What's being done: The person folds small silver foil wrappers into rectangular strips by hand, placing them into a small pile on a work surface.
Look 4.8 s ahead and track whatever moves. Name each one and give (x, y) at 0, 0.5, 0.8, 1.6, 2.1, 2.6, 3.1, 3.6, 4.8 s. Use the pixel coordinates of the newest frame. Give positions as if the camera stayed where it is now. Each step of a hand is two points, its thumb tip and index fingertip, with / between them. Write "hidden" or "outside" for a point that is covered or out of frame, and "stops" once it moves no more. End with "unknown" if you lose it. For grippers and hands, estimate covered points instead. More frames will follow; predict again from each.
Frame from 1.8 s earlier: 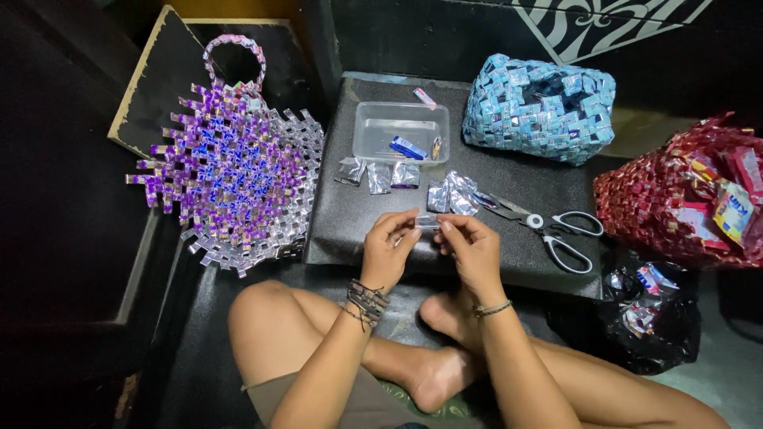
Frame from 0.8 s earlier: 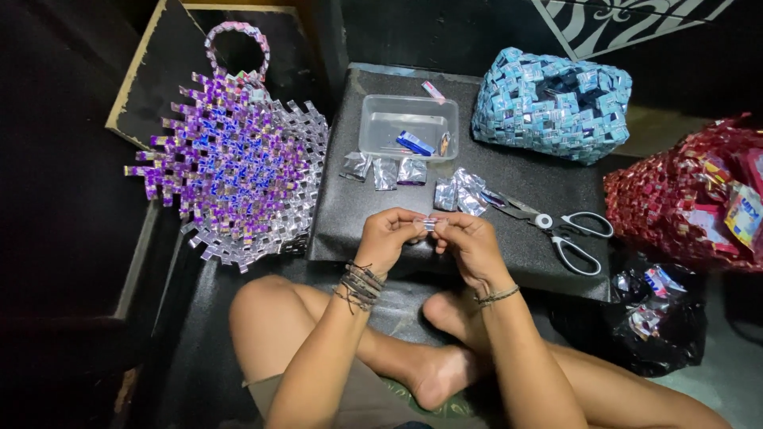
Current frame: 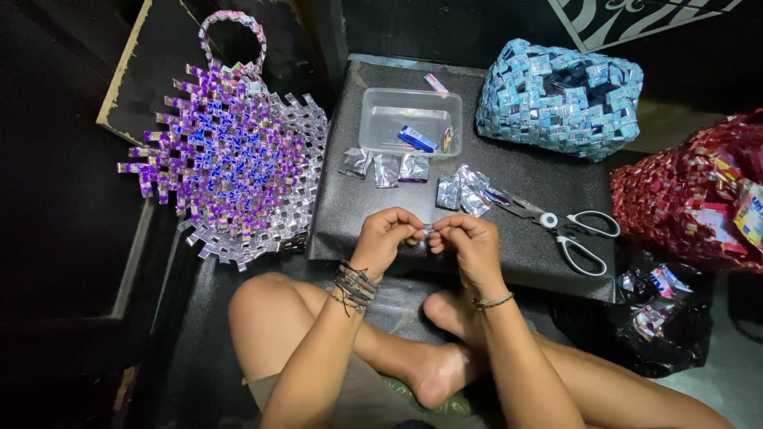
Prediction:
silver foil wrapper with red print: (428, 228) (428, 234) (429, 233) (426, 227) (429, 227) (434, 223) (430, 225) (429, 221) (436, 214)
left hand: (412, 229)/(420, 225) (422, 225)/(427, 226) (422, 235)/(426, 231) (415, 228)/(421, 225) (421, 227)/(424, 232) (421, 229)/(422, 231) (421, 233)/(424, 234) (428, 229)/(427, 237) (427, 221)/(433, 229)
right hand: (443, 228)/(437, 223) (443, 234)/(432, 229) (445, 233)/(435, 230) (434, 224)/(433, 219) (435, 222)/(436, 219) (446, 212)/(435, 214) (435, 215)/(432, 225) (436, 215)/(433, 225) (450, 208)/(439, 216)

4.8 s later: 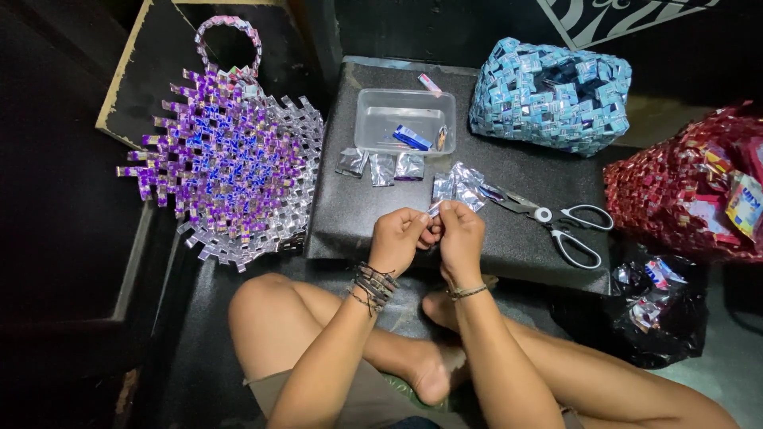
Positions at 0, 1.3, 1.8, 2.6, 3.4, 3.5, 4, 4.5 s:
silver foil wrapper with red print: (433, 210) (429, 209) (423, 213) (427, 210) (434, 233) (436, 235) (444, 245) (444, 249)
left hand: (424, 217)/(430, 225) (417, 214)/(424, 225) (417, 213)/(424, 224) (408, 203)/(417, 218) (424, 234)/(425, 217) (427, 236)/(427, 221) (434, 248)/(434, 232) (436, 253)/(438, 244)
right hand: (446, 203)/(435, 212) (444, 202)/(429, 212) (430, 203)/(430, 218) (444, 207)/(435, 198) (446, 239)/(443, 234) (449, 245)/(442, 239) (451, 257)/(450, 251) (450, 258)/(447, 252)

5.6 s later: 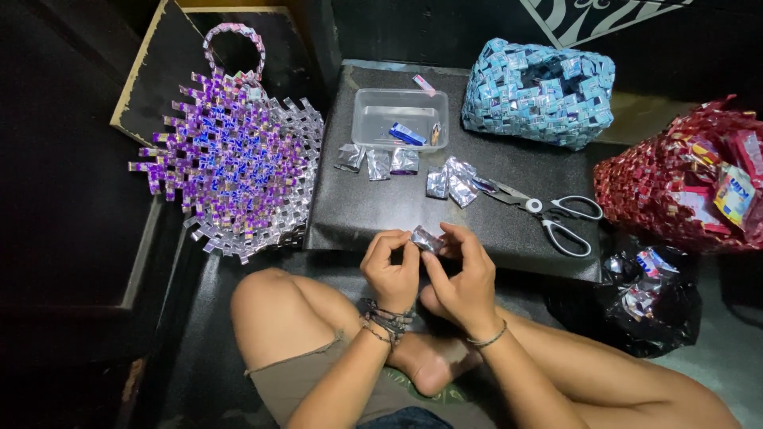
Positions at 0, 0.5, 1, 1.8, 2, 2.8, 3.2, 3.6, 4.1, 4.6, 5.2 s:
silver foil wrapper with red print: (427, 240) (436, 242) (443, 243) (461, 260) (462, 271) (442, 287) (436, 250) (426, 246) (430, 228) (424, 215) (425, 224)
left hand: (408, 238)/(413, 237) (424, 239)/(429, 246) (421, 240)/(427, 247) (445, 253)/(453, 250) (443, 278)/(450, 265) (414, 296)/(417, 286) (424, 257)/(418, 261) (416, 249)/(411, 255) (420, 234)/(417, 235) (421, 217)/(423, 214) (419, 226)/(421, 228)
right hand: (424, 253)/(442, 224) (445, 242)/(445, 236) (457, 241)/(462, 251) (474, 261)/(479, 260) (473, 283)/(480, 273) (469, 303)/(473, 301) (447, 265)/(453, 262) (440, 256)/(434, 256) (447, 236)/(447, 238) (447, 209)/(449, 190) (432, 222)/(430, 225)

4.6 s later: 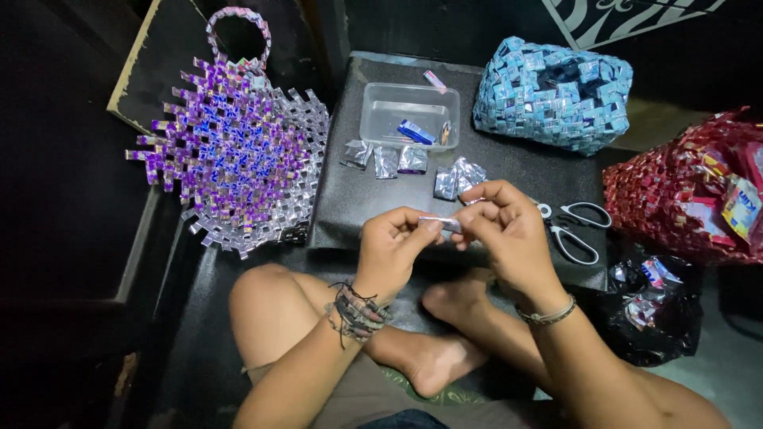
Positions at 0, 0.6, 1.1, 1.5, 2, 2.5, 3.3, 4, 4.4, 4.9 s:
silver foil wrapper with red print: (440, 223) (439, 231) (417, 221) (439, 229) (448, 245) (450, 249) (454, 253) (451, 250) (456, 247) (449, 231)
left hand: (437, 225)/(438, 222) (433, 234)/(435, 236) (405, 226)/(411, 223) (443, 252)/(443, 232) (439, 246)/(443, 237) (435, 247)/(443, 247) (442, 254)/(439, 255) (441, 255)/(446, 236) (453, 251)/(453, 246) (431, 229)/(432, 229)
right hand: (464, 218)/(467, 199) (447, 231)/(445, 233) (473, 226)/(464, 218) (439, 244)/(441, 225) (458, 247)/(455, 236) (463, 252)/(456, 245) (467, 254)/(459, 249) (460, 261)/(465, 255) (460, 253)/(466, 242) (489, 225)/(474, 219)

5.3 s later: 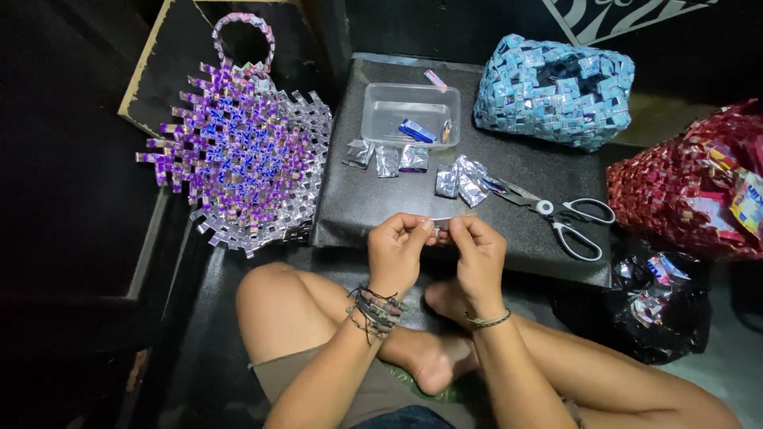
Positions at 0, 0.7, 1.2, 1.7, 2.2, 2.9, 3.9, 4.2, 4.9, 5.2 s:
silver foil wrapper with red print: (439, 222) (435, 226) (437, 226) (450, 208) (509, 141) (545, 93) hidden hidden hidden hidden
silver foil wrapper: (447, 182) (447, 182) (447, 182) (447, 182) (447, 182) (447, 182) (447, 182) (447, 182) (427, 187) (423, 183)
left hand: (429, 225)/(430, 223) (440, 231)/(437, 223) (414, 219)/(428, 219) (392, 190)/(410, 185) (390, 168)/(402, 169) (388, 167)/(399, 168) (387, 167)/(399, 168) (400, 175)/(407, 175) (398, 176)/(406, 175) (414, 180)/(410, 180)
right hand: (454, 217)/(444, 229) (437, 230)/(442, 218) (458, 230)/(457, 210) (466, 211)/(459, 214) (529, 154)/(522, 151) (550, 101)/(564, 105) (511, 127)/(515, 122) (456, 200)/(468, 186) (424, 198)/(426, 195) (443, 191)/(433, 189)

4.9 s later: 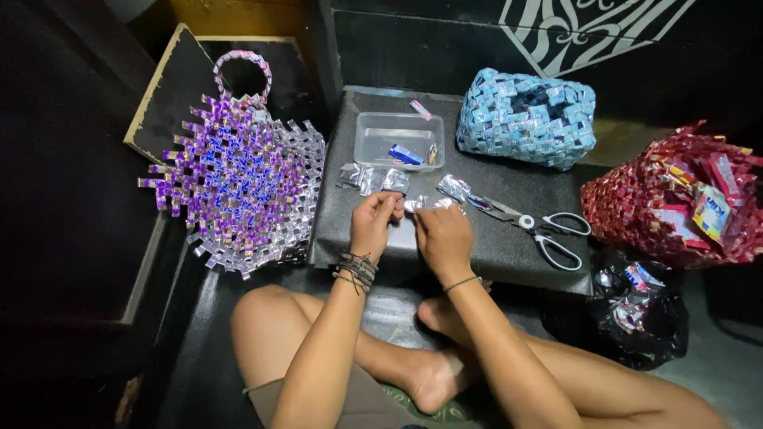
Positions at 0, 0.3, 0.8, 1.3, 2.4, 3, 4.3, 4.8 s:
left hand: (392, 198)/(399, 196) (407, 201)/(403, 201) (412, 208)/(410, 210) stops
right hand: (417, 217)/(418, 215) (434, 210)/(425, 209) (429, 211)/(428, 197) (418, 214)/(420, 207) (436, 217)/(428, 212) (426, 212)/(426, 208) (424, 210)/(428, 208) (432, 204)/(426, 208)

